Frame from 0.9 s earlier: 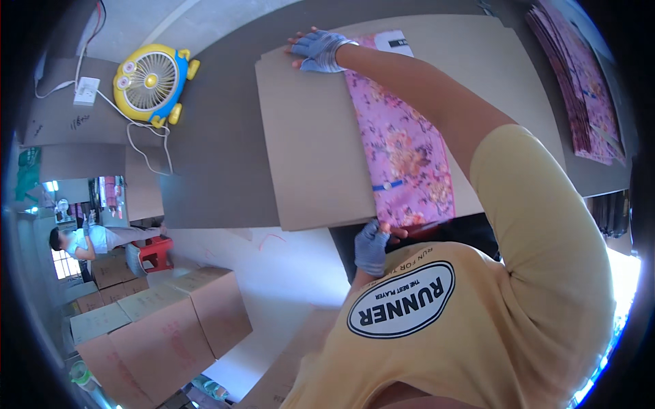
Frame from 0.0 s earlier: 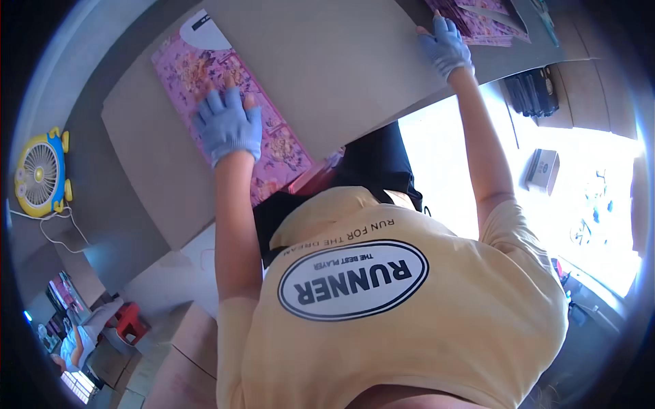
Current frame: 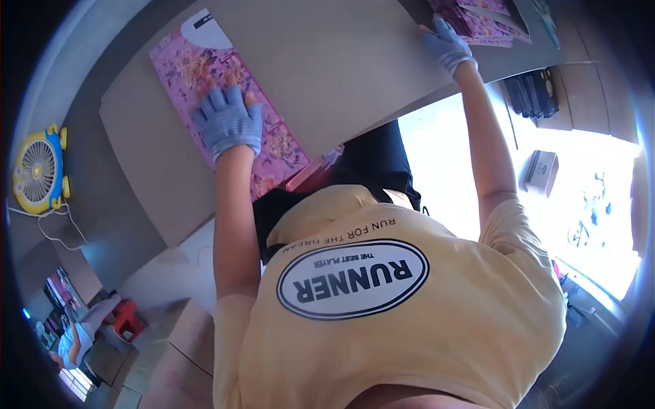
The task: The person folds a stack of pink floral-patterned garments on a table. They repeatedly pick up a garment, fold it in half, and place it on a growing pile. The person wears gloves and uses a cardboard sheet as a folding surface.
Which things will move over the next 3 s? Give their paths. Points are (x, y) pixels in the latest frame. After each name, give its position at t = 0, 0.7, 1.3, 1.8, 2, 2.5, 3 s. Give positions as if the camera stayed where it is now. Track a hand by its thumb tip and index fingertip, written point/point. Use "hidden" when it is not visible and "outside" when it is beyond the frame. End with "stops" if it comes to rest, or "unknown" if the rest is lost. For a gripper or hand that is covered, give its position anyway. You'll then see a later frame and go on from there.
pink floral garment: (225, 105) (270, 114) (271, 107) (258, 88) (260, 88) (262, 87) (268, 107)
left hand: (246, 99)/(228, 80) (255, 102)/(233, 85) (264, 103)/(246, 69) (262, 104)/(253, 75) (264, 106)/(256, 78) (263, 104)/(254, 78) (263, 100)/(251, 71)
right hand: (416, 34)/(428, 17) (292, 132)/(270, 87) (301, 132)/(281, 97) (295, 123)/(273, 90) (282, 55)/(260, 35) (248, 7)/outside (330, 142)/(309, 108)

